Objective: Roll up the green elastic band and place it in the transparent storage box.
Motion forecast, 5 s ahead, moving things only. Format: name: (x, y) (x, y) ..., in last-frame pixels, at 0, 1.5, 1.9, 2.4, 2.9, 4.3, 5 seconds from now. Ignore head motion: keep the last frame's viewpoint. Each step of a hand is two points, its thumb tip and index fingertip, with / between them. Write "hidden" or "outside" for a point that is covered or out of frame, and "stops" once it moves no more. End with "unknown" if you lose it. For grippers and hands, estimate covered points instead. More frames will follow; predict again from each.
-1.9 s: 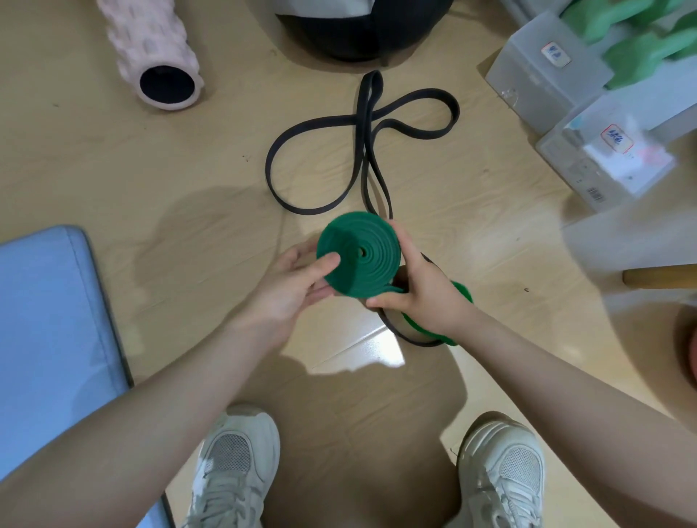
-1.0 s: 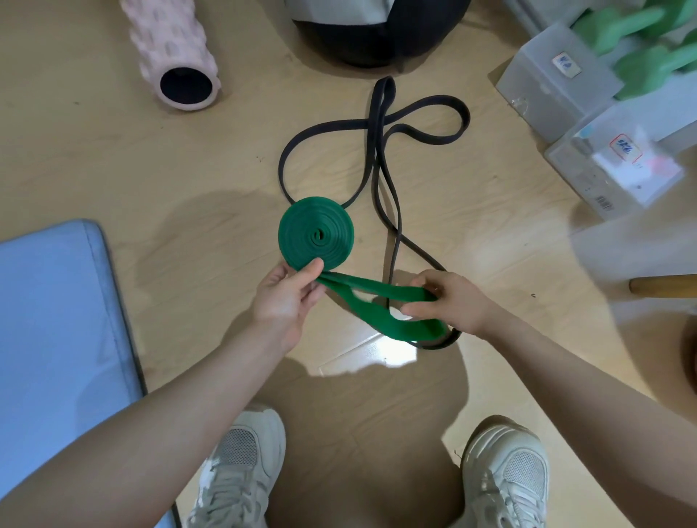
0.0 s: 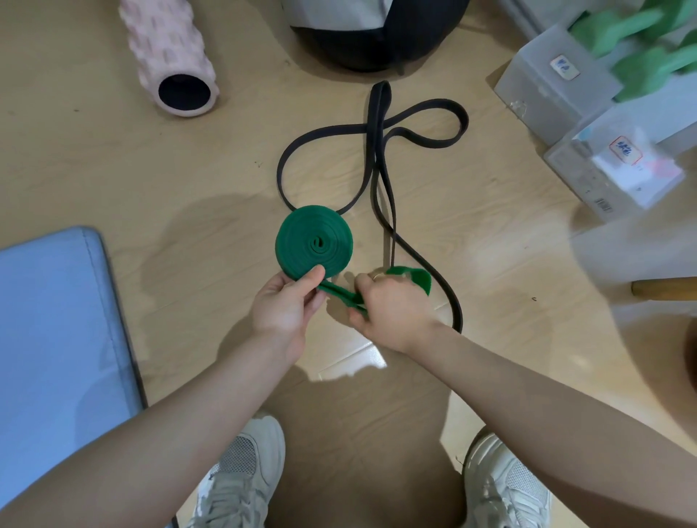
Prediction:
green elastic band: (315, 243) (352, 255) (333, 243) (342, 263) (359, 298) (344, 242) (372, 264)
left hand: (321, 268)/(313, 267) (350, 286)/(340, 278) (333, 274)/(322, 266) (330, 286)/(327, 279) (339, 312)/(342, 302) (333, 259)/(323, 255) (350, 261)/(351, 254)
right hand: (349, 301)/(360, 285) (337, 306)/(380, 241) (371, 317)/(378, 305) (394, 291)/(387, 250) (387, 335)/(370, 249) (367, 289)/(382, 284) (364, 318)/(390, 222)

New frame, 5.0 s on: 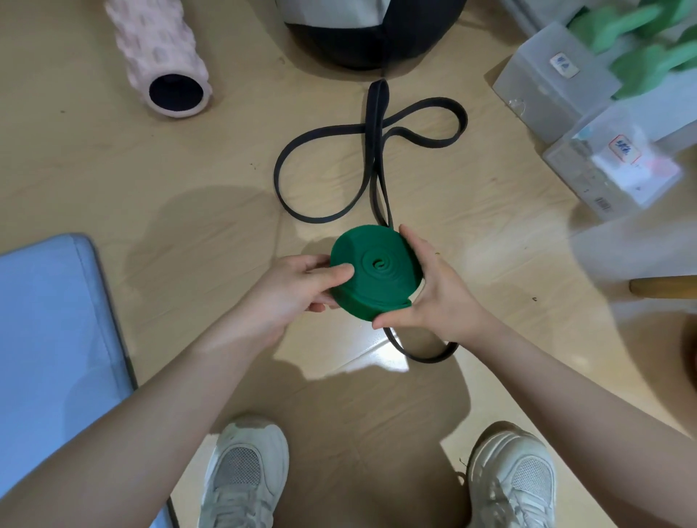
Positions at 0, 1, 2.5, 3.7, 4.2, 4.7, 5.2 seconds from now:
green elastic band: (376, 271) (469, 188) (526, 200) (558, 205) (543, 213) (544, 215) (547, 207)
transparent storage box with hinged lid: (611, 167) (611, 167) (562, 184) (585, 195) stops
left hand: (354, 269)/(354, 260) (479, 228)/(462, 144) (558, 231)/(500, 171) (541, 231)/(570, 178) (503, 244)/(514, 210) (504, 246)/(528, 209) (520, 224)/(504, 210)
right hand: (368, 326)/(392, 227) (502, 176)/(503, 184) (622, 153)/(615, 144) (578, 208)/(578, 200) (570, 219)/(566, 203) (534, 232)/(555, 201) (526, 220)/(565, 214)

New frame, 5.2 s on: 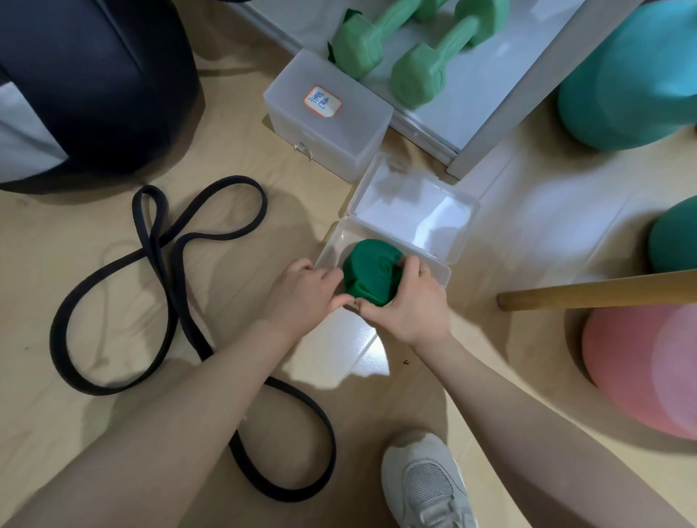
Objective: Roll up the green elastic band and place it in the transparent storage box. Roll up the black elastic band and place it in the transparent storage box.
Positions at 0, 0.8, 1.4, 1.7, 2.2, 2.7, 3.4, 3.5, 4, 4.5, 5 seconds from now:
green elastic band: (372, 272) (373, 272) (383, 290) (380, 289) (385, 292) (417, 265) (427, 261) stops
black elastic band: (176, 290) (176, 290) (176, 290) (176, 290) (176, 290) (176, 290) (176, 290) (176, 290) (199, 316) (201, 267) (202, 267)
transparent storage box with hinged lid: (383, 268) (393, 269) (398, 288) (401, 287) (402, 291) (433, 264) (447, 256) stops
left hand: (352, 302)/(329, 293) (343, 271)/(340, 258) (329, 317)/(326, 313) (320, 329)/(328, 321) (339, 290)/(332, 284) (376, 279)/(380, 268) (287, 229)/(295, 225) (249, 245)/(257, 236) (181, 368)/(174, 349) (162, 354)/(164, 339) (164, 272)/(157, 264)
right hand: (355, 298)/(399, 266) (389, 275)/(406, 262) (402, 283)/(426, 282) (367, 321)/(356, 279) (439, 291)/(454, 263) (491, 258)/(497, 241) (325, 237)/(320, 229) (284, 283)/(282, 278) (256, 352)/(252, 342) (299, 282)/(306, 263) (237, 273)/(230, 265)

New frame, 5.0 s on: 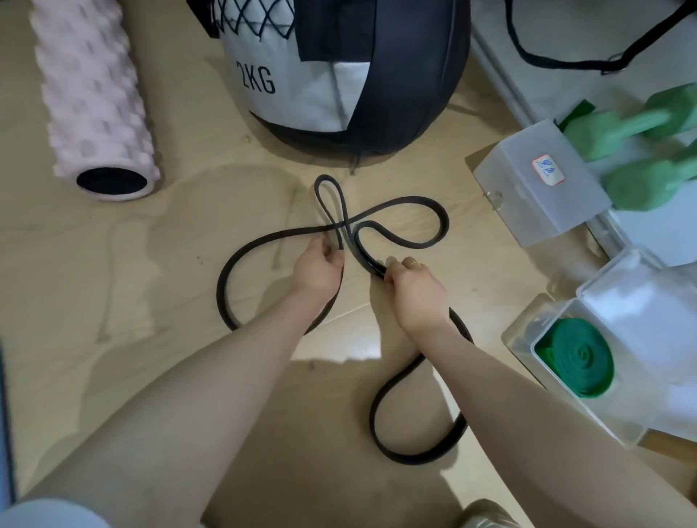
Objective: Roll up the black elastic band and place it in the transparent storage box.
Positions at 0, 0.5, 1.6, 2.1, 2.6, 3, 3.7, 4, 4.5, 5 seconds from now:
black elastic band: (362, 258) (369, 272) (359, 259) (381, 281) (391, 280) (385, 288) (387, 277) (427, 181) hidden hidden
left hand: (339, 249)/(328, 238) (361, 260)/(350, 254) (340, 269)/(327, 263) (376, 275)/(378, 263) (356, 276)/(338, 264) (374, 288)/(380, 292) (392, 263)/(392, 252) (461, 102)/(454, 79) unknown
right hand: (404, 281)/(394, 270) (376, 312)/(365, 295) (397, 265)/(387, 246) (405, 313)/(404, 300) (433, 323)/(424, 308) (406, 317)/(404, 305) (397, 204)/(386, 211) unknown

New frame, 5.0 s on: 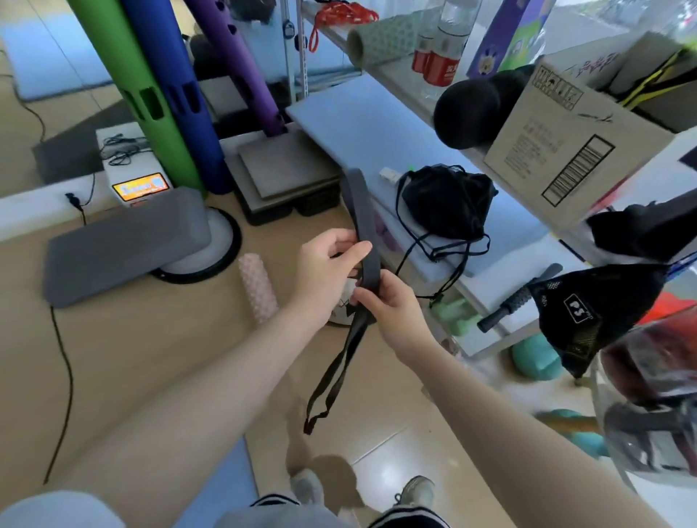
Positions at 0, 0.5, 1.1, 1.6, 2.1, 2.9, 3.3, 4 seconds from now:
black elastic band: (366, 292) (342, 309) (371, 299) (408, 356) (444, 382) (500, 399) (489, 384) (471, 394)
left hand: (366, 239)/(365, 232) (335, 317)/(347, 302) (383, 251)/(378, 249) (388, 344)/(403, 341) (436, 381)/(448, 375) (496, 351)/(507, 348) (458, 310)/(467, 316) (463, 376)/(461, 371)
right hand: (353, 289)/(352, 286) (341, 281)/(337, 279) (369, 321)/(370, 305) (406, 320)/(408, 331) (450, 365)/(439, 367) (497, 356)/(475, 354) (481, 360)/(479, 348) (470, 341)/(450, 347)

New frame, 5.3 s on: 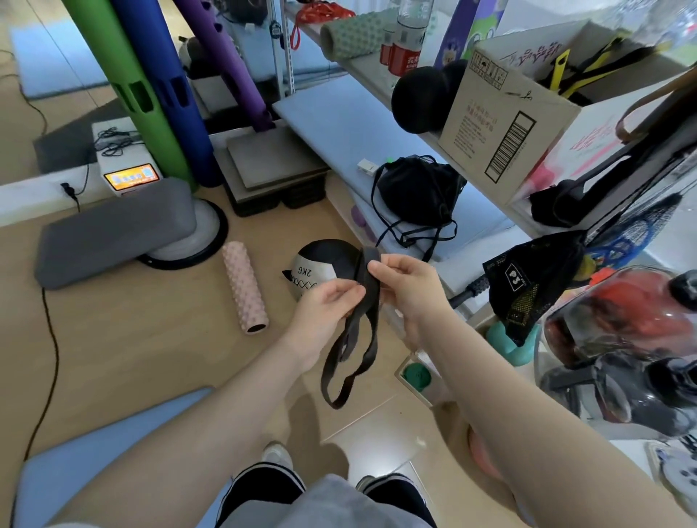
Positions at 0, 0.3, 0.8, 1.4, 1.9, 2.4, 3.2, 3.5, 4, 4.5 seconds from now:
black elastic band: (362, 316) (378, 307) (399, 330) (418, 327) (430, 322) (416, 333) (394, 307) (393, 307) (356, 308) (331, 300)
left hand: (362, 291)/(367, 286) (376, 280)/(378, 270) (402, 273)/(397, 272) (420, 327)/(432, 318) (432, 314)/(439, 306) (404, 295)/(408, 289) (339, 283)/(335, 279) (321, 273)/(318, 271) (359, 260)/(354, 255) (329, 257)/(326, 252)
right hand: (369, 263)/(365, 269) (391, 255)/(376, 260) (397, 303)/(402, 301) (421, 276)/(427, 283) (429, 280)/(425, 278) (439, 319)/(419, 328) (479, 320)/(475, 317) (492, 357)/(490, 348) (404, 280)/(396, 264) (329, 262)/(340, 244)

